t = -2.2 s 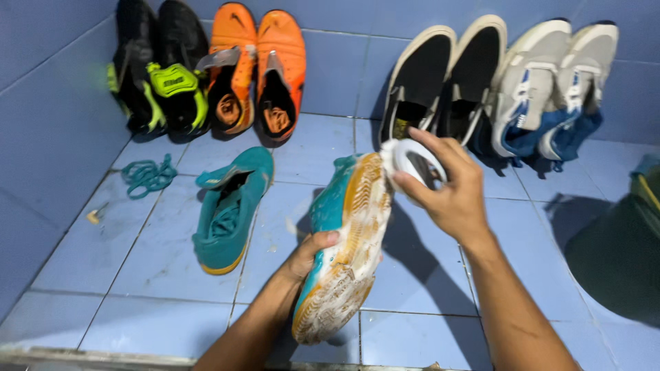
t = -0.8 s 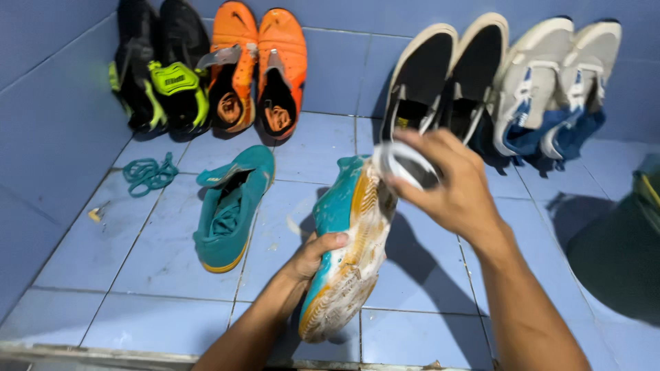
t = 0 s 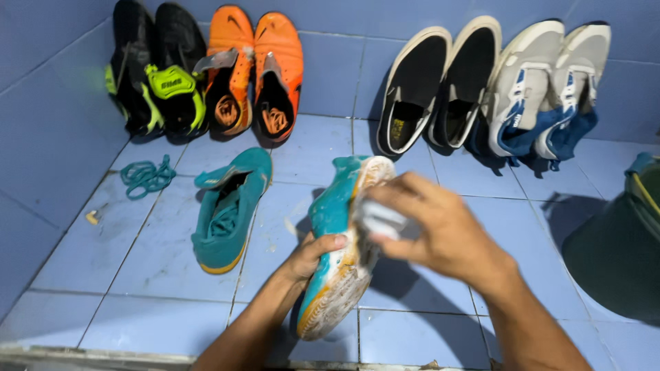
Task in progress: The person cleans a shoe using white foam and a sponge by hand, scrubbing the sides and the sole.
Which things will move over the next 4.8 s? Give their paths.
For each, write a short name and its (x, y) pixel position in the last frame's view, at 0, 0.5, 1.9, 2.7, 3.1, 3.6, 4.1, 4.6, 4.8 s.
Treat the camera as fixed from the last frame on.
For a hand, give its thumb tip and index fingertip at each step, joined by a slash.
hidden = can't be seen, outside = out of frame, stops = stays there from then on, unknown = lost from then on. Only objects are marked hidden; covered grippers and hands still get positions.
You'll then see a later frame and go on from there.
white scrub brush: (382, 220) (378, 231) (396, 215) (392, 229) (397, 221) (381, 243) (391, 199) (389, 220) (369, 246)
left hand: (350, 245)/(358, 237) (354, 242)/(358, 236) (344, 244)/(359, 231) (338, 243)/(355, 232) (336, 241)/(361, 235) (331, 243)/(357, 235) (345, 239)/(362, 230) (346, 240)/(358, 231) (345, 235)/(357, 227)
right hand: (372, 235)/(368, 193) (370, 252)/(363, 214) (376, 229)/(382, 188) (378, 242)/(381, 205) (380, 239)/(385, 203) (373, 250)/(374, 215) (373, 223)/(383, 183) (370, 239)/(378, 203) (359, 255)/(365, 216)

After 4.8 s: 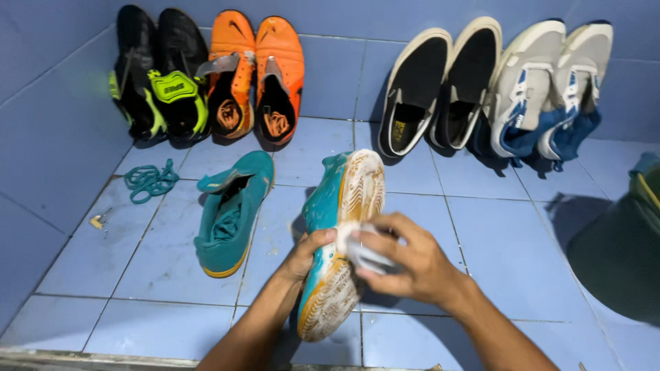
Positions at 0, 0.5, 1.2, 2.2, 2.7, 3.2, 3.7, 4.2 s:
teal sneaker with gum sole: (337, 244) (339, 243) (338, 225) (334, 229) (339, 225) (337, 221) (337, 219) (334, 225)
white scrub brush: (369, 248) (380, 223) (381, 239) (397, 227) (410, 237) (398, 251) (395, 250) (422, 224)
left hand: (345, 237)/(357, 230) (347, 236)/(355, 228) (362, 251)/(331, 193) (351, 270)/(287, 189) (351, 268)/(299, 188) (353, 265)/(297, 189) (351, 263)/(298, 187) (343, 272)/(290, 191)
right hand: (359, 257)/(364, 219) (365, 246)/(364, 210) (379, 254)/(384, 221) (381, 260)/(398, 219) (398, 267)/(408, 223) (395, 273)/(400, 231) (392, 278)/(400, 233) (402, 252)/(417, 210)

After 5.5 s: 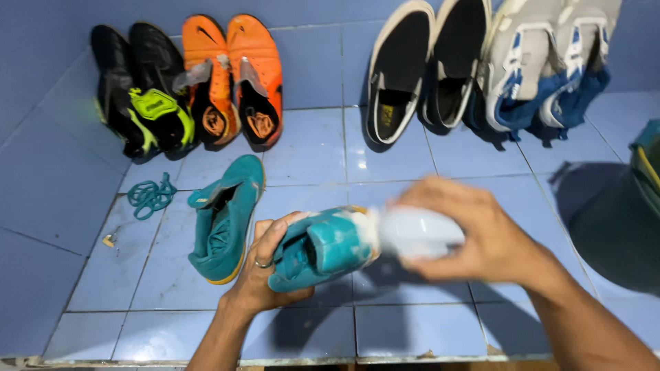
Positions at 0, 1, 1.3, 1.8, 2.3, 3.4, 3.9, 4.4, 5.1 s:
teal sneaker with gum sole: (322, 247) (319, 251) (324, 256) (326, 259) (326, 255) (313, 260) (320, 245) (320, 249) (316, 249)
white scrub brush: (417, 232) (411, 229) (418, 237) (403, 213) (409, 212) (375, 234) (402, 223) (378, 224) (368, 224)
left hand: (313, 277)/(284, 233) (312, 282)/(282, 237) (321, 289)/(290, 240) (321, 290)/(291, 242) (317, 282)/(290, 234) (314, 292)/(311, 226) (309, 280)/(289, 226) (314, 275)/(303, 222) (316, 281)/(306, 218)
right hand: (404, 275)/(391, 217) (400, 267)/(382, 210) (408, 274)/(384, 216) (401, 257)/(377, 203) (400, 259)/(381, 203) (372, 279)/(351, 212) (386, 265)/(363, 210) (373, 263)/(354, 205) (366, 260)/(348, 203)

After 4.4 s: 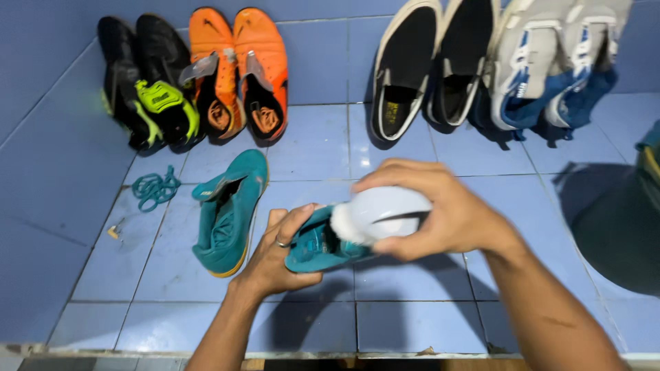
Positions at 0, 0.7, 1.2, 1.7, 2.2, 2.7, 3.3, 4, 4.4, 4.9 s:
teal sneaker with gum sole: (324, 241) (320, 242) (317, 227) (316, 237) (328, 236) (326, 236) (329, 235) (322, 225) stops
white scrub brush: (384, 215) (374, 215) (395, 207) (374, 211) (396, 211) (392, 213) (389, 210) (393, 221) (384, 219) (391, 219)
left hand: (318, 268)/(308, 214) (319, 274)/(311, 211) (308, 270)/(295, 203) (313, 277)/(303, 210) (312, 276)/(309, 211) (315, 277)/(309, 209) (317, 277)/(314, 207) (314, 273)/(299, 200) stops
right hand: (379, 255)/(360, 197) (371, 251)/(354, 195) (379, 244)/(364, 194) (365, 250)/(351, 195) (383, 247)/(369, 197) (382, 250)/(371, 193) (377, 246)/(370, 190) (378, 248)/(371, 199) (369, 246)/(364, 198) (374, 244)/(371, 199)

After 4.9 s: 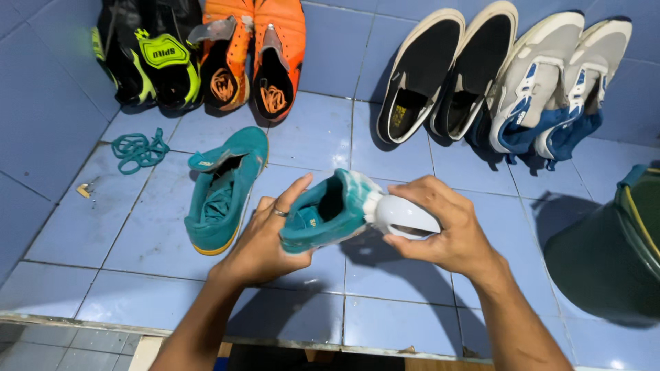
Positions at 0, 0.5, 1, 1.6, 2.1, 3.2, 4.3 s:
white scrub brush: (404, 217) (388, 213) (390, 209) (389, 211) (383, 211) (387, 214) (365, 234)
left hand: (309, 259)/(310, 188) (314, 263)/(312, 188) (317, 263)/(297, 170) (318, 271)/(311, 174) (317, 266)/(308, 174) (320, 267)/(311, 176) (328, 255)/(308, 168)
right hand: (383, 240)/(388, 195) (370, 239)/(378, 192) (374, 231)/(380, 189) (372, 231)/(383, 185) (368, 230)/(382, 182) (369, 233)/(380, 185) (355, 251)/(365, 215)

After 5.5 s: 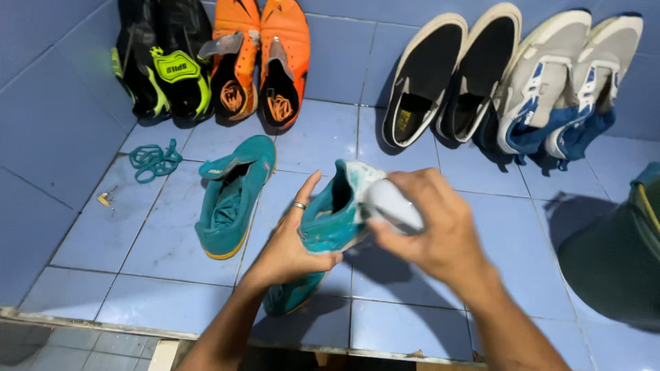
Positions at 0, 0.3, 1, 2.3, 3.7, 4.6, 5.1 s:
teal sneaker with gum sole: (328, 225) (329, 222) (331, 224) (325, 225) (329, 237) stops
white scrub brush: (391, 206) (378, 216) (367, 234) (360, 239) (400, 213) (406, 200) (398, 209)
left hand: (335, 260)/(317, 177) (341, 261)/(317, 178) (347, 258)/(316, 176) (341, 256)/(308, 178) (337, 273)/(312, 190) (345, 275)/(321, 193) (344, 271)/(318, 191)
right hand: (371, 233)/(386, 192) (366, 241)/(378, 205) (357, 254)/(362, 218) (355, 257)/(356, 222) (382, 246)/(393, 204) (386, 228)/(403, 185) (376, 242)/(389, 197)

